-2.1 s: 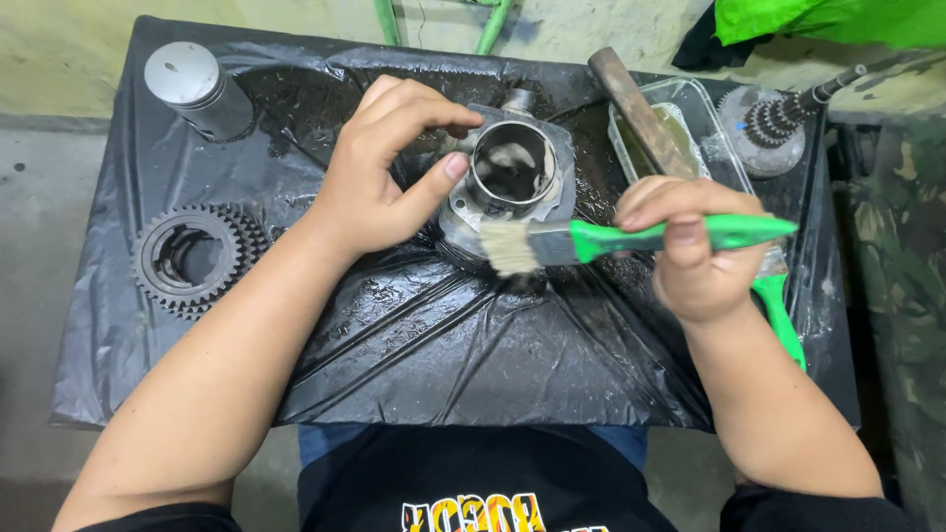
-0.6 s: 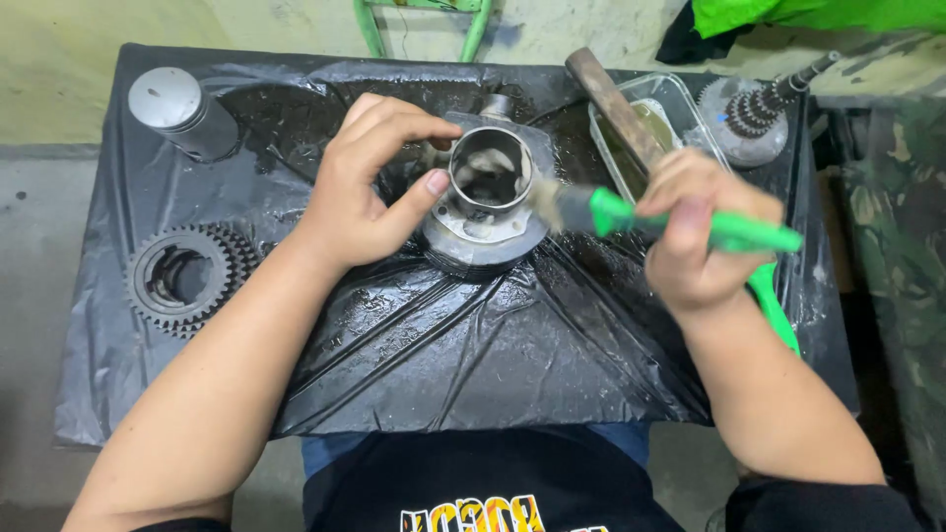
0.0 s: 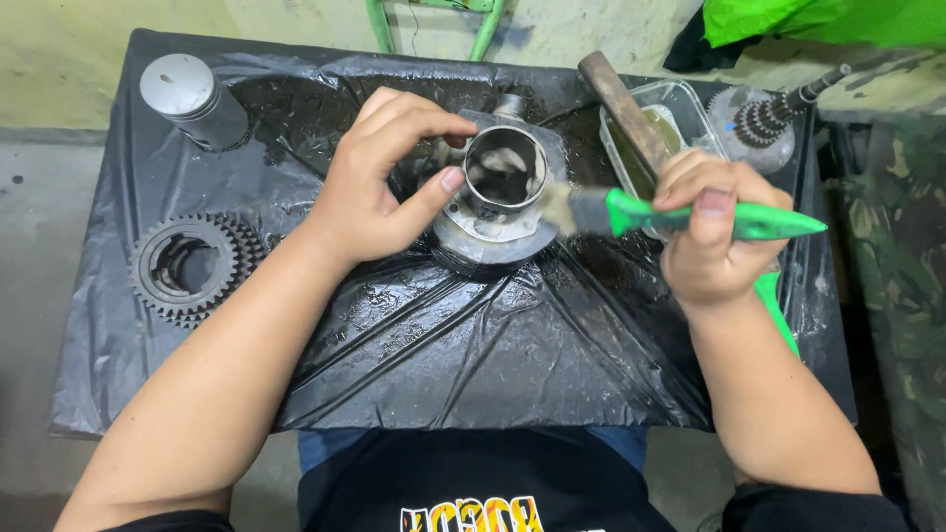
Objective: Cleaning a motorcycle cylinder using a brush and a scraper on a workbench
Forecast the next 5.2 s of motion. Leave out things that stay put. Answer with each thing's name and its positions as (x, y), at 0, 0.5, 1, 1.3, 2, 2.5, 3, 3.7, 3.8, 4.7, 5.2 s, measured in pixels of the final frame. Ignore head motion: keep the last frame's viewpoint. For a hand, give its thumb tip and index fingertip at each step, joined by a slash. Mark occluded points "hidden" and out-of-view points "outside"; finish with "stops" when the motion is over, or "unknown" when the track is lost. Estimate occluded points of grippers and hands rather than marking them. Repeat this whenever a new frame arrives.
green-handled paintbrush: (677, 217) (793, 109) (742, 127) (724, 136) (766, 134) (772, 121) (673, 167) (640, 258) (608, 271) (470, 51) (672, 169)
left hand: (460, 171)/(472, 133) (455, 154)/(465, 132) (454, 148)/(464, 130) (442, 136)/(463, 130) (442, 138)/(458, 126) (442, 140)/(458, 126) (439, 136)/(458, 125) (432, 134)/(453, 120) (428, 129)/(448, 116) (313, 65)/(352, 41) (359, 84)/(391, 70)
right hand: (708, 188)/(667, 206) (844, 69)/(794, 98) (745, 83)/(734, 129) (711, 94)/(721, 131) (790, 86)/(765, 136) (820, 89)/(791, 107) (702, 140)/(695, 157) (653, 263)/(624, 249) (620, 279)/(599, 263) outside/(531, 46) (723, 138)/(700, 177)

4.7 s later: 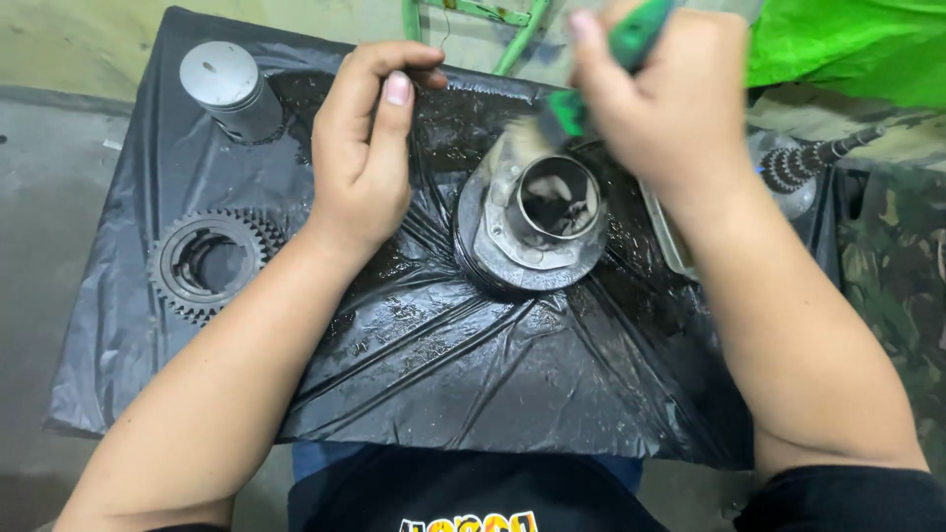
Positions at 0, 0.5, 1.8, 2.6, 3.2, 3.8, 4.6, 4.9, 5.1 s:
green-handled paintbrush: (588, 96) (768, 235) (782, 251) stops
flat rusty metal file (scraper): (673, 199) (673, 199) (673, 199) (730, 139) (609, 259) (641, 229) (593, 262) (652, 231) (592, 267)
left hand: (397, 81)/(433, 59) (442, 105)/(469, 92) (425, 86)/(446, 74) (437, 102)/(461, 85) (432, 94)/(451, 73) (462, 116)/(484, 101) (485, 138)/(503, 130) stops
right hand: (579, 20)/(602, 80) (782, 191)/(750, 224) (776, 270)/(771, 253) (794, 220)/(772, 178) (653, 217)/(677, 216) (689, 182)/(703, 171) (634, 207)/(642, 212) (704, 179)/(714, 185) (638, 211)/(650, 217)

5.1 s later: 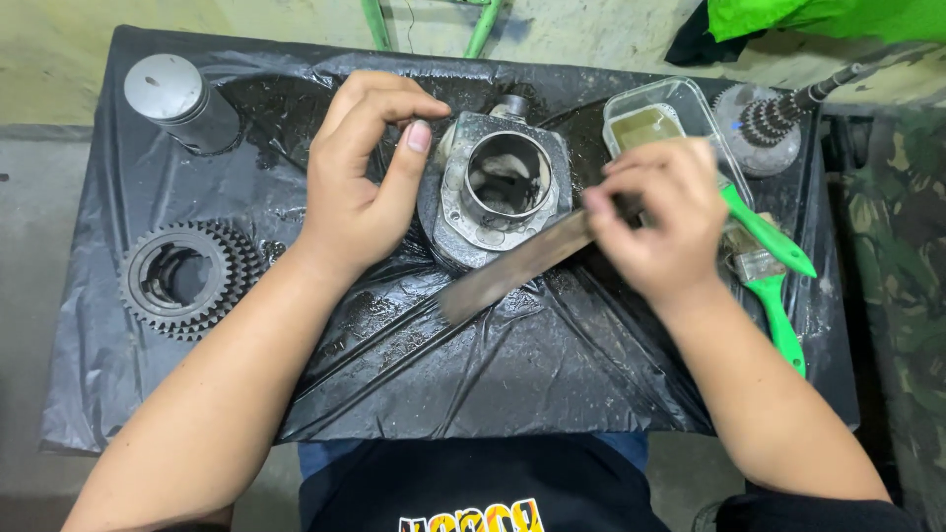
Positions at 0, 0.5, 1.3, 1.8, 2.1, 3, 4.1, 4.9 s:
flat rusty metal file (scraper): (556, 245) (596, 210) (569, 235) (553, 247) (591, 212) (586, 225) (592, 218) (564, 231)
left hand: (419, 124)/(439, 112) (431, 134)/(450, 121) (485, 216)/(482, 131) (488, 220)/(476, 131) (488, 225)/(475, 155) (501, 237)/(485, 183) (491, 225)/(478, 189) (502, 216)/(477, 186)
right hand: (598, 182)/(613, 188) (645, 152)/(656, 161) (610, 170)/(623, 175) (588, 186)/(603, 189) (641, 152)/(652, 164) (639, 158)/(646, 165) (641, 152)/(647, 159) (611, 167)/(619, 174)

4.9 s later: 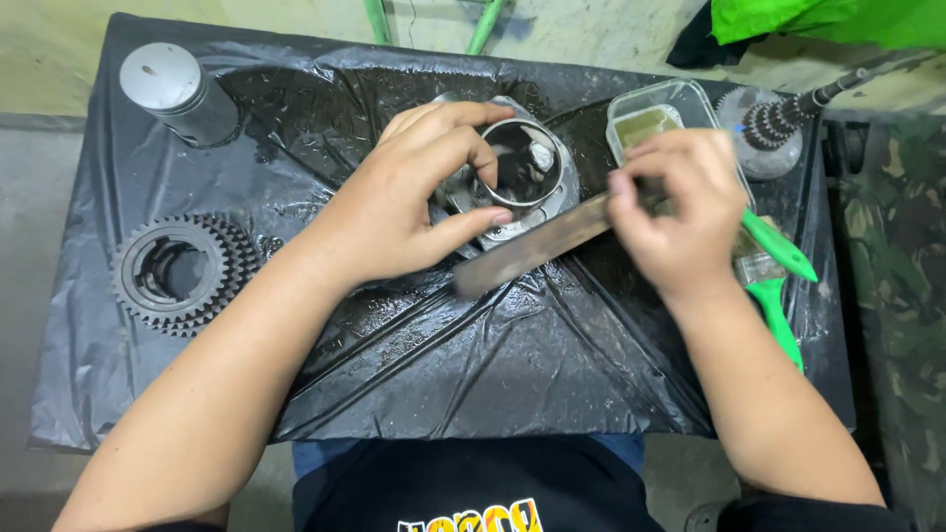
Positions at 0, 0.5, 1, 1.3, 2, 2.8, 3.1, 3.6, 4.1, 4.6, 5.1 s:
flat rusty metal file (scraper): (568, 232) (596, 215) (613, 205) (564, 240) (614, 198) (564, 233) (603, 215) (581, 217) stops
metal motorcycle cylinder block: (501, 183) (503, 179) (499, 185) (499, 186) (495, 187) (496, 189) (485, 192) stops
left hand: (509, 216)/(485, 185) (530, 219)/(489, 187) (517, 217)/(516, 128) (525, 223)/(532, 120) (530, 235)/(513, 119) (503, 228)/(506, 116) (522, 234)/(485, 119) (494, 225)/(485, 119) (489, 225)/(482, 124) stops
right hand: (618, 169)/(627, 176) (648, 154)/(659, 164) (665, 144)/(670, 151) (604, 174)/(610, 180) (670, 139)/(671, 148) (619, 168)/(628, 177) (655, 152)/(659, 164) (623, 157)/(630, 164) (616, 157)/(626, 154) (620, 157)/(635, 148) (625, 156)/(638, 152)

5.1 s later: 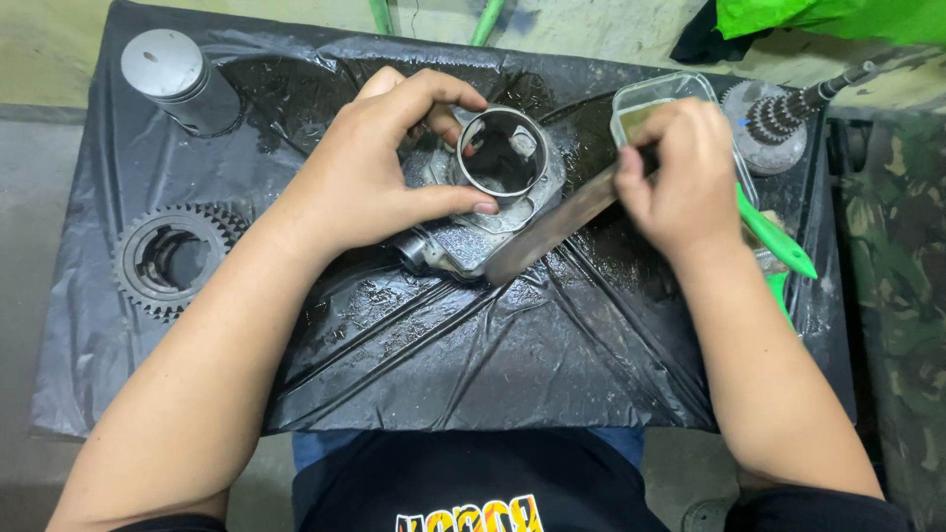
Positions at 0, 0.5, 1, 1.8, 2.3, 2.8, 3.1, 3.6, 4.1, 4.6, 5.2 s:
flat rusty metal file (scraper): (584, 205) (582, 209) (568, 217) (602, 233) (586, 234) (582, 230) (620, 209) (604, 216) (597, 218) (606, 211) (622, 193)
metal motorcycle cylinder block: (486, 183) (486, 184) (486, 185) (491, 193) (488, 193) (503, 207) stops
left hand: (492, 215)/(480, 110) (493, 218)/(481, 112) (491, 217)/(477, 108) (522, 234)/(482, 128) (480, 212)/(468, 140) (520, 245)/(488, 181) (501, 251)/(481, 200) (491, 237)/(484, 146) (491, 241)/(502, 136) (508, 257)/(496, 132) (507, 252)/(508, 135)
right hand: (628, 147)/(641, 143) (632, 148)/(644, 148) (617, 156)/(634, 157) (653, 181)/(656, 169) (643, 150)/(649, 187) (612, 146)/(641, 159) (659, 121)/(691, 135) (642, 133)/(669, 144) (634, 134)/(664, 142) (640, 125)/(666, 133) (654, 105)/(684, 112)

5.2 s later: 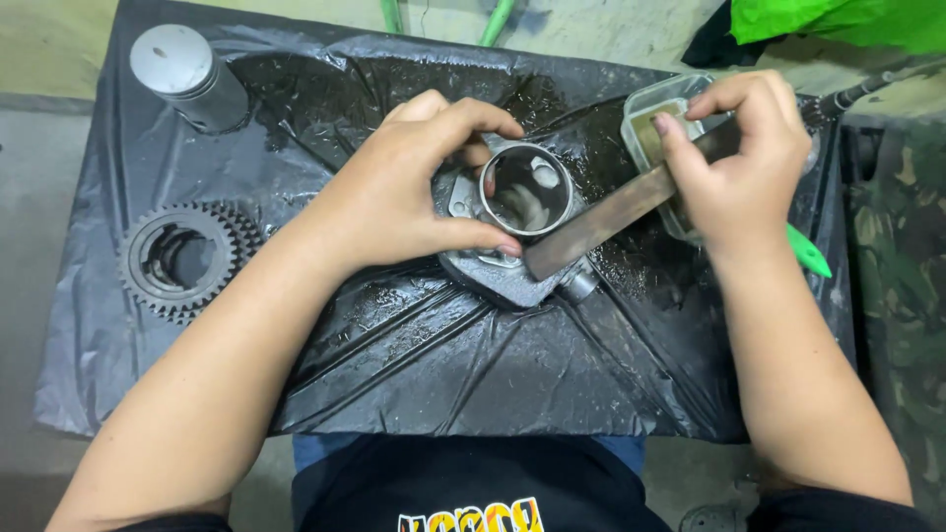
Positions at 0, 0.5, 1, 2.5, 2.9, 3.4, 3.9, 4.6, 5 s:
flat rusty metal file (scraper): (633, 199) (606, 210) (612, 207) (568, 257) (570, 251) (592, 229) (608, 214) (588, 229) (595, 226)
right hand: (668, 111)/(699, 119) (629, 114)/(668, 113) (647, 113)/(681, 112) (591, 159)/(625, 161) (599, 156)/(627, 155) (630, 135)/(660, 137) (651, 119)/(678, 123) (639, 128)/(669, 168) (645, 130)/(670, 174)

